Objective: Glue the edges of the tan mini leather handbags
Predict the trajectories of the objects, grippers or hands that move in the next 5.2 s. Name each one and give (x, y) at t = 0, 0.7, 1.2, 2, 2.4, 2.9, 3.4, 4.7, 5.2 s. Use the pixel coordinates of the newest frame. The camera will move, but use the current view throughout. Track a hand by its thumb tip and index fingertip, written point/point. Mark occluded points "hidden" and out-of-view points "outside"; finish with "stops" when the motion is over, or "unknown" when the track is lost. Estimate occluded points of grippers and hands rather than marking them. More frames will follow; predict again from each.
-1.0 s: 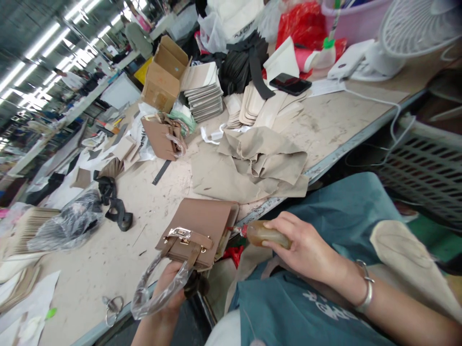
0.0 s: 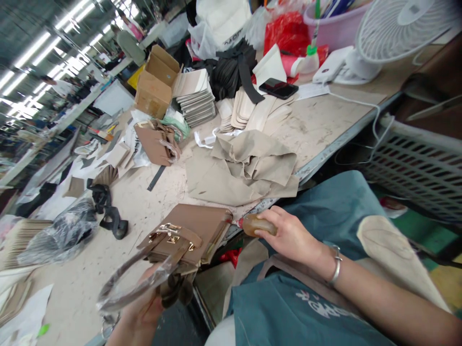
tan mini leather handbag: (188, 236) (196, 202) (198, 201) (198, 203) (199, 201) (199, 199) (203, 196) (212, 190) (203, 195)
amber glue bottle with red nozzle: (257, 226) (253, 226) (255, 228) (256, 226) (256, 229) (258, 225) (257, 229) (264, 214) (266, 232)
left hand: (179, 266)/(175, 262) (189, 209)/(194, 204) (192, 202)/(197, 196) (192, 205)/(197, 199) (195, 199)/(201, 194) (195, 199)/(200, 194) (198, 196)/(203, 190) (209, 184)/(214, 181) (200, 194)/(206, 191)
right hand: (259, 231)/(258, 225) (265, 234)/(257, 231) (268, 238)/(257, 233) (268, 238)/(256, 232) (268, 242)/(258, 234) (270, 237)/(258, 230) (269, 236)/(259, 230) (278, 223)/(265, 218) (279, 229)/(253, 217)

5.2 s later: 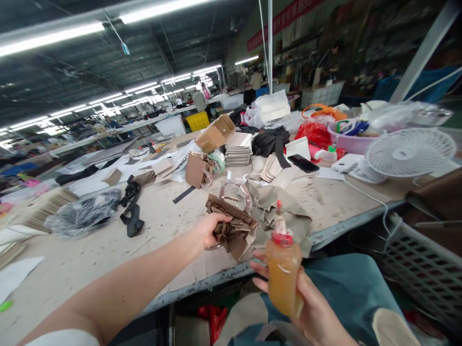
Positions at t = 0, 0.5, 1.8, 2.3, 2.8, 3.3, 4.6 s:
tan mini leather handbag: (232, 223) (203, 242) (231, 231) (204, 239) (206, 257) (209, 279) (213, 279)
amber glue bottle with red nozzle: (284, 271) (222, 260) (229, 261) (305, 255) (305, 267) (307, 274) (304, 277)
left hand: (231, 221)/(235, 221) (211, 249)/(219, 253) (217, 248)/(218, 244) (178, 240)/(191, 222) unknown
right hand: (296, 270)/(273, 255) (231, 258)/(223, 248) (237, 261)/(227, 258) (306, 261)/(302, 239) (326, 278)/(310, 262) (323, 291)/(312, 283) (329, 292)/(308, 287)

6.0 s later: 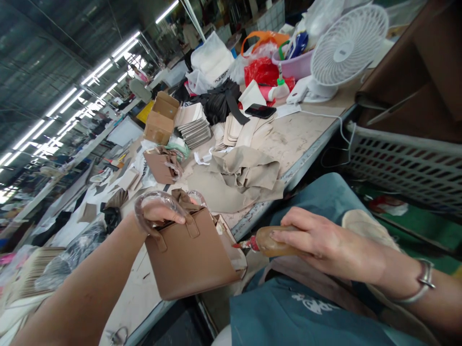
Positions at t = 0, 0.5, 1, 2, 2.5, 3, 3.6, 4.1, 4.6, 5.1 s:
tan mini leather handbag: (191, 252) (190, 252) (188, 228) (190, 215) (190, 216) (191, 221) (190, 226) (191, 228) (192, 230) (192, 232)
amber glue bottle with red nozzle: (276, 241) (271, 235) (255, 210) (246, 205) (244, 205) (246, 211) (248, 217) (248, 215) (249, 220) (249, 221)
left hand: (183, 223)/(191, 219) (186, 223)/(190, 223) (184, 206)/(195, 200) (183, 203)/(192, 195) (171, 209)/(189, 197) (191, 203)/(196, 194) (189, 212)/(194, 205) (190, 215)/(194, 207) (190, 219)/(195, 211) (190, 221)/(194, 212)
right hand: (296, 244)/(275, 244) (289, 236)/(269, 235) (268, 212)/(252, 207) (255, 207)/(242, 201) (252, 208)/(241, 202) (257, 212)/(242, 209) (256, 218)/(245, 215) (257, 217)/(244, 215) (258, 220)/(245, 218) (255, 222)/(244, 217)

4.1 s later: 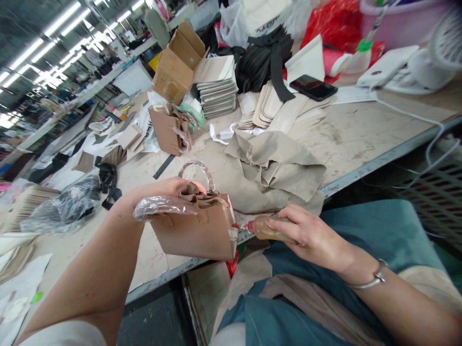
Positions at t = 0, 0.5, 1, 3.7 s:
amber glue bottle with red nozzle: (270, 228) (270, 235) (270, 236) (301, 155)
right hand: (282, 233)/(265, 226) (282, 238)/(265, 230) (278, 239)/(265, 229) (315, 156)/(299, 157)

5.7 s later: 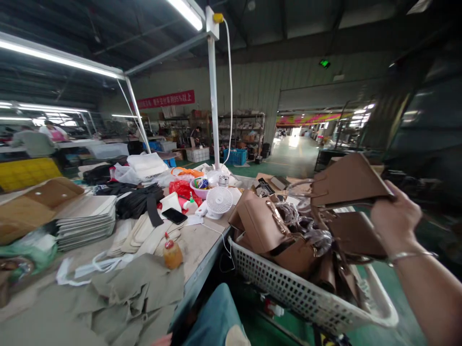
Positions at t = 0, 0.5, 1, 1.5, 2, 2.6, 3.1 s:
tan mini leather handbag: hidden (168, 334) outside outside outside outside outside

